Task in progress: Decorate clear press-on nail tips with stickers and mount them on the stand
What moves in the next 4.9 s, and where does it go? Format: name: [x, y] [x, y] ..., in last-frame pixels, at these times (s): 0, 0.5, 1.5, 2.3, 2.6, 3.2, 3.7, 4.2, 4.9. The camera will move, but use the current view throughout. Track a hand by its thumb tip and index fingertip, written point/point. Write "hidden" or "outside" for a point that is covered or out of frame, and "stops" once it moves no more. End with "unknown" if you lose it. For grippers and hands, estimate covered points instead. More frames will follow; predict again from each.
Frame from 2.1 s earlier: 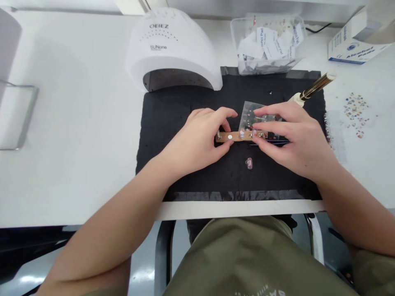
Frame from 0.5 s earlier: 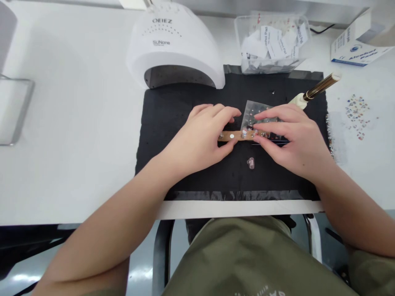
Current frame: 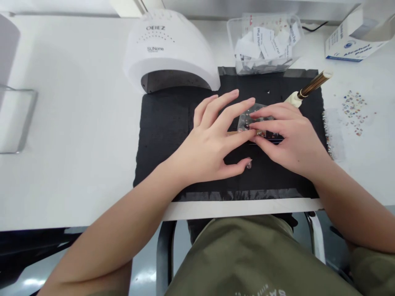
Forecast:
wooden nail tip stand: [241, 133] [240, 133] [249, 134] [249, 133] hidden hidden hidden [248, 136] [240, 136]
left hand: [248, 161]/[254, 141] [248, 159]/[253, 140] [238, 146]/[250, 143] [237, 143]/[248, 140] [236, 142]/[247, 141] [234, 142]/[247, 140] [234, 143]/[248, 142] [237, 142]/[252, 140] [227, 140]/[238, 105]
right hand: [254, 133]/[247, 140] [254, 133]/[251, 143] [251, 133]/[243, 138] [254, 134]/[247, 136] [253, 133]/[247, 140] [262, 136]/[248, 142] [265, 133]/[245, 144] [265, 131]/[246, 135] [279, 128]/[252, 129]

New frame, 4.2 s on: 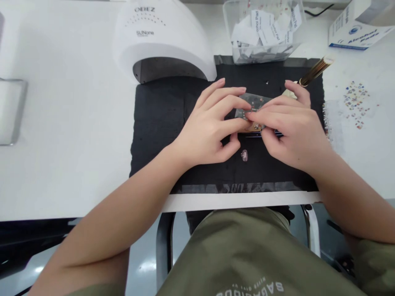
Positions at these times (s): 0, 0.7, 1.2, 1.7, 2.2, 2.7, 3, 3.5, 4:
wooden nail tip stand: [244, 129] [237, 128] [234, 125] [219, 106] [212, 104] stops
blue tweezers: [275, 134] [275, 134] [275, 134] [275, 134] [275, 134] [275, 134] [275, 134] [263, 140] [280, 125]
left hand: [233, 134]/[249, 133] [223, 132]/[234, 96] [217, 129]/[230, 102] [212, 116]/[204, 86] [195, 117]/[196, 90] [216, 136]/[206, 135] [235, 160]/[232, 155] [239, 154]/[241, 159] [238, 151]/[242, 157]
right hand: [262, 123]/[242, 128] [275, 118]/[248, 120] [279, 120]/[255, 129] [271, 126]/[266, 143] [265, 135]/[256, 135] [267, 137]/[259, 136] [268, 139]/[260, 138] [270, 141]/[261, 140] [281, 130]/[274, 130]

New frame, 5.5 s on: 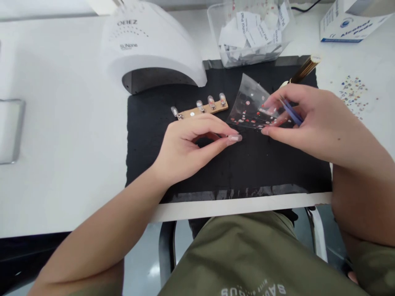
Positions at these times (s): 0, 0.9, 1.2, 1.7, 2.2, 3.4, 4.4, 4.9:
clear nail sticker sheet: [254, 105] [256, 100] [255, 101] [237, 114] [228, 101] [222, 100] [219, 102] [223, 102]
blue tweezers: [293, 113] [296, 110] [302, 111] [301, 126] [293, 121] [299, 120] [292, 135] [297, 130]
clear pinkish press-on nail tip: [235, 138] [233, 149] stops
left hand: [238, 138]/[236, 141] [234, 152]/[233, 151] [236, 165]/[232, 143] [249, 159]/[241, 142] [239, 136]/[225, 133] [233, 133]/[221, 131] [234, 136]/[226, 131] [228, 132]/[222, 114]
right hand: [268, 128]/[265, 116] [265, 129]/[261, 95] [263, 133]/[262, 90] [249, 154]/[246, 87] [253, 128]/[255, 95] [255, 132]/[256, 85] [248, 138]/[243, 119] [253, 132]/[252, 121]

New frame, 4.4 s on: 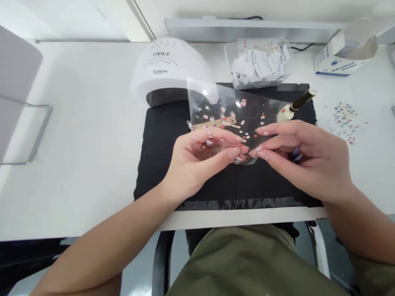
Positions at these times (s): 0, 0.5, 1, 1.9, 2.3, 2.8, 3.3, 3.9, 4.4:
clear nail sticker sheet: [235, 122] [237, 121] [251, 119] [254, 134] [240, 175] [238, 174] [251, 168] [253, 167] [234, 169]
blue tweezers: [297, 153] [301, 150] [305, 157] hidden hidden hidden [305, 176] [304, 175] [298, 172]
left hand: [248, 151]/[240, 146] [241, 146]/[237, 131] unknown
right hand: [257, 153]/[254, 137] [261, 147]/[262, 138] [264, 149]/[261, 141] [261, 162]/[248, 163] [263, 169]/[254, 166] [261, 169]/[248, 185] [265, 168]/[251, 186] [261, 167]/[247, 180] [262, 159]/[252, 168]

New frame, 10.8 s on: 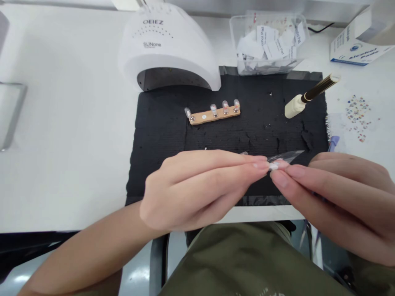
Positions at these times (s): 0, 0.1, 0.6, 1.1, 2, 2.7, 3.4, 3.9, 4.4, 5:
clear nail sticker sheet: [278, 160] [278, 160] [267, 158] [243, 165] [230, 173] [229, 173] [228, 174] [219, 175] [190, 187] [195, 191]
blue tweezers: [331, 150] [331, 150] [324, 143] [319, 137] [271, 159] [270, 159] [268, 159] [273, 163] [272, 156] [270, 153]
left hand: [249, 179]/[285, 184] [246, 175]/[278, 185] [247, 164]/[268, 173] [239, 151]/[255, 151] [241, 161]/[249, 166] [241, 161]/[248, 167] [242, 162]/[248, 168] [236, 157]/[243, 158] [219, 163]/[216, 153] [227, 159]/[231, 145]
right hand: [294, 193]/[264, 187] [304, 196]/[268, 191] unknown

